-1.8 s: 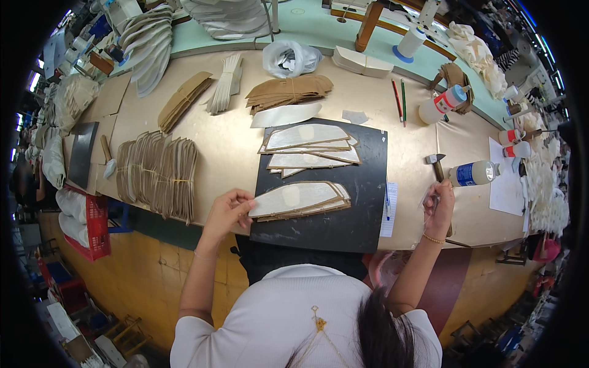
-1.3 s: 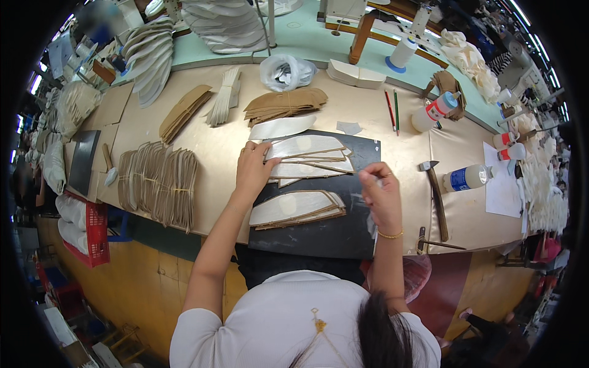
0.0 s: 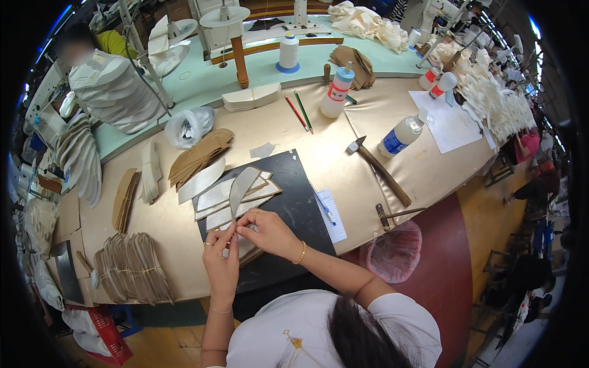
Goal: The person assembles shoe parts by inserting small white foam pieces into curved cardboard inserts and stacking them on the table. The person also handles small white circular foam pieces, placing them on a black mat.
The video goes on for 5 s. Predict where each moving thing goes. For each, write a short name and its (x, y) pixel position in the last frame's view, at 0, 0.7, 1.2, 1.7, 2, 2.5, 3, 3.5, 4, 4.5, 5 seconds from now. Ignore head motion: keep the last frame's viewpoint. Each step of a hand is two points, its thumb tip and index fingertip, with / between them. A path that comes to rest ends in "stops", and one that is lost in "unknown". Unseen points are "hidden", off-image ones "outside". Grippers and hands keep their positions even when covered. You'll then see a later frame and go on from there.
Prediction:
white and brown curved shoe piece: (241, 190) (250, 213) (253, 213) (250, 217) (245, 224) (241, 241) (246, 247) (243, 249) (243, 249) hidden hidden
white and brown curved shoe piece: (218, 194) (218, 194) (218, 194) (218, 194) (218, 194) (218, 194) (218, 194) (218, 194) (236, 191) (245, 188) (245, 200)
bunch of clear plastic backing films: hidden hidden hidden hidden hidden (268, 230) (308, 208) (315, 204) (260, 214) (259, 240) (266, 253)
left hand: (235, 237)/(234, 224) (214, 241)/(211, 241) (221, 247)/(218, 235) (217, 249)/(216, 245) (214, 248)/(213, 246) (210, 254)/(209, 253) (215, 263)/(216, 262) (206, 219)/(194, 212) (218, 210)/(210, 200) (244, 238)/(236, 219) (238, 238)/(235, 231)
right hand: (240, 230)/(242, 227) (233, 251)/(230, 249) (228, 244)/(230, 241) (225, 254)/(228, 254) (233, 251)/(239, 252) (256, 230)/(267, 235) (328, 185)/(337, 188) (316, 171)/(327, 170) (245, 215)/(246, 212) (242, 226)/(244, 220) (240, 238)/(241, 234)

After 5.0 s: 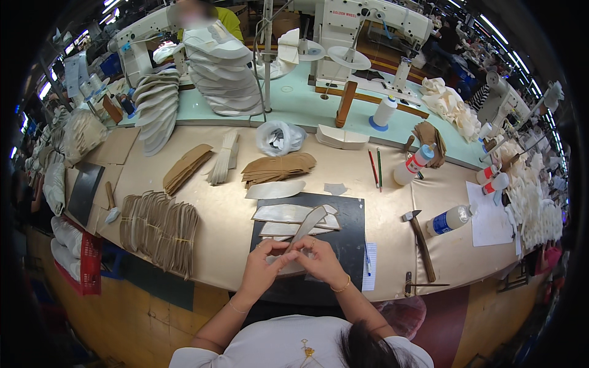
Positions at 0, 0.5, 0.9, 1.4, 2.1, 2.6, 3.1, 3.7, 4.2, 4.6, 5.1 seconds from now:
white and brown curved shoe piece: (308, 224) (305, 229) (297, 253) (297, 263) (288, 261) hidden hidden hidden hidden hidden hidden
white and brown curved shoe piece: (283, 213) (283, 213) (283, 213) (283, 213) (288, 214) (303, 219) (303, 217) (305, 232) (305, 254) (288, 262) (290, 263)
bunch of clear plastic backing films: (307, 275) (307, 279) (337, 267) (382, 247) (354, 249) (305, 265) (301, 268) (292, 277) (367, 268) (403, 247) (370, 257)
left hand: (291, 252)/(289, 245) (288, 256)/(288, 253) (266, 259)/(267, 254) (257, 268)/(258, 265) (259, 218)/(255, 208) (289, 243)/(295, 233) (294, 253)/(296, 233) (281, 247)/(282, 243) (263, 257)/(262, 256) (251, 264)/(249, 261) (286, 218)/(278, 204)
right hand: (292, 253)/(292, 250) (291, 258)/(298, 262) (334, 243)/(341, 248) (398, 232)/(403, 238) (351, 232)/(355, 229) (296, 241)/(298, 240) (296, 242)/(298, 240) (284, 248)/(292, 252) (367, 238)/(373, 243) (415, 229)/(417, 236) (373, 227)/(380, 227)

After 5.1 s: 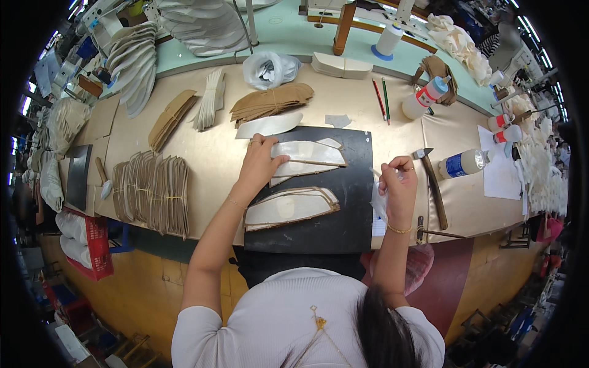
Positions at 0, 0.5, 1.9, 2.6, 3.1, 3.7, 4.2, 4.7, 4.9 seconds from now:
white and brown curved shoe piece: (306, 153) (317, 163) (312, 175) (305, 197) (299, 207) (293, 209) (293, 209) hidden hidden
white and brown curved shoe piece: hidden hidden (294, 166) (294, 166) (294, 166) (296, 165) (318, 166) stops
bunch of clear plastic backing films: (380, 200) (327, 215) (323, 225) (360, 216) (382, 195) (359, 208) (323, 231) (331, 232) (330, 232)
left hand: (285, 157)/(275, 142) (298, 177)/(299, 165) (292, 193)/(292, 187) (271, 202)/(272, 196) (258, 215)/(260, 214) (270, 176)/(260, 161) (291, 188)/(290, 176) (301, 200)/(303, 177) (301, 200)/(302, 179)
right hand: (383, 165)/(391, 166) (309, 182)/(307, 178) (298, 202)/(301, 199) (355, 185)/(362, 192) (395, 177)/(399, 182) (359, 169)/(367, 170) (297, 186)/(298, 179) (303, 186)/(303, 187) (302, 187)/(302, 188)

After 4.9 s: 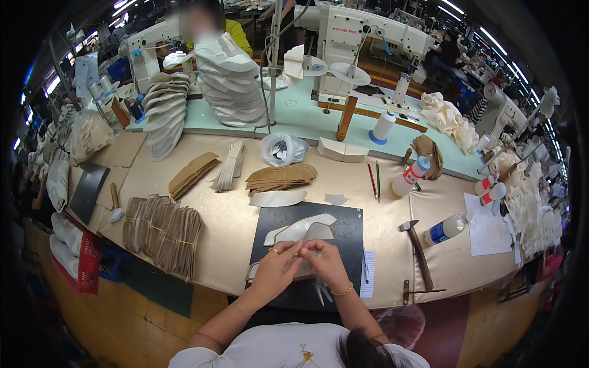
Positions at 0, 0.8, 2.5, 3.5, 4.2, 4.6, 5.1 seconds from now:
white and brown curved shoe piece: (315, 233) (314, 238) (313, 241) (310, 240) (299, 258) (286, 258) (288, 266)
bunch of clear plastic backing films: (322, 290) (321, 290) (315, 299) (320, 293) (333, 283) (342, 281) (326, 288)
left hand: (300, 260)/(302, 243) (295, 254)/(297, 247) (288, 264)/(290, 254) (292, 265)/(295, 258) (273, 259)/(275, 257) (257, 269)/(255, 267) (268, 272)/(266, 271)
right hand: (301, 250)/(300, 251) (298, 256)/(298, 257) (293, 263)/(293, 261) (297, 263)/(298, 266) (329, 246)/(336, 253) (314, 258)/(319, 245) (304, 262)/(316, 266)

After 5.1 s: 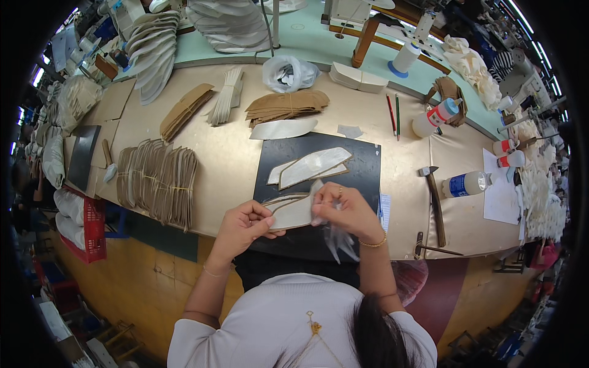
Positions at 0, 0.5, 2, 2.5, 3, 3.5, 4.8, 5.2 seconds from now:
white and brown curved shoe piece: (295, 213) (305, 210) (257, 220) (257, 220) (257, 220) (257, 220) (257, 220) hidden
white and brown curved shoe piece: (314, 166) (314, 166) (322, 168) (327, 178) (326, 180) (329, 175) (313, 193) (297, 210)
bunch of clear plastic backing films: (339, 239) (379, 228) (338, 232) (328, 231) (328, 234) (324, 232) (372, 224) (425, 211)
left hand: (271, 218)/(269, 217) (257, 217)/(258, 218) (304, 180)/(300, 173) (317, 203)/(317, 184) (317, 204)/(314, 187) (316, 205)/(312, 184) (269, 191)/(271, 188) (255, 213)/(256, 211)
right hand: (314, 208)/(328, 212) (377, 195)/(388, 200) (317, 191)/(315, 186) (317, 193)/(316, 193) (314, 196)/(313, 197) (311, 195)/(313, 191) (386, 187)/(391, 197) (447, 189)/(446, 197)

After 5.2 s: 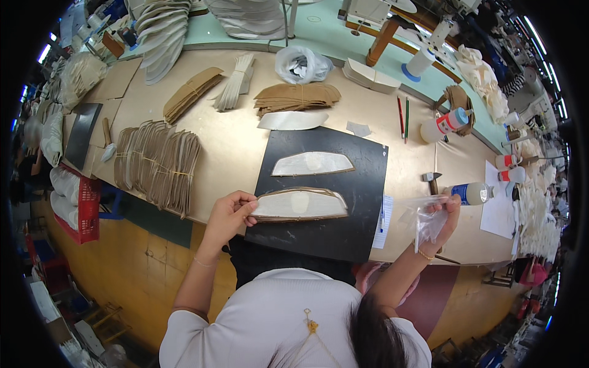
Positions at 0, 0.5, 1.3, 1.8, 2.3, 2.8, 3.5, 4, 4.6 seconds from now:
white and brown curved shoe piece: (313, 164) (314, 165) (347, 161) (353, 169) (352, 176) (328, 193) (296, 204) hidden hidden
stack of white and brown shoe pieces: (301, 207) (301, 207) (301, 207) (301, 207) (301, 207) (301, 207) (301, 207) (352, 220) (345, 225)
bunch of clear plastic backing films: (427, 217) (385, 218) (343, 225) (344, 229) (345, 232) (394, 237) (418, 274) (397, 278) (383, 278)
left hand: (256, 204)/(257, 202) (285, 177)/(280, 159) (326, 188)/(333, 174) (329, 191)/(329, 180) (336, 190)/(338, 185) (282, 186)/(285, 182) (255, 196)/(252, 184) (278, 209)/(279, 179) (280, 229)/(271, 194)
right hand: (451, 197)/(449, 205) (403, 180)/(410, 183) (331, 182)/(333, 182) (330, 189)/(329, 190) (338, 189)/(343, 197) (397, 203)/(406, 211) (420, 246)/(425, 248) (409, 286)/(409, 283) (399, 283)/(400, 288)

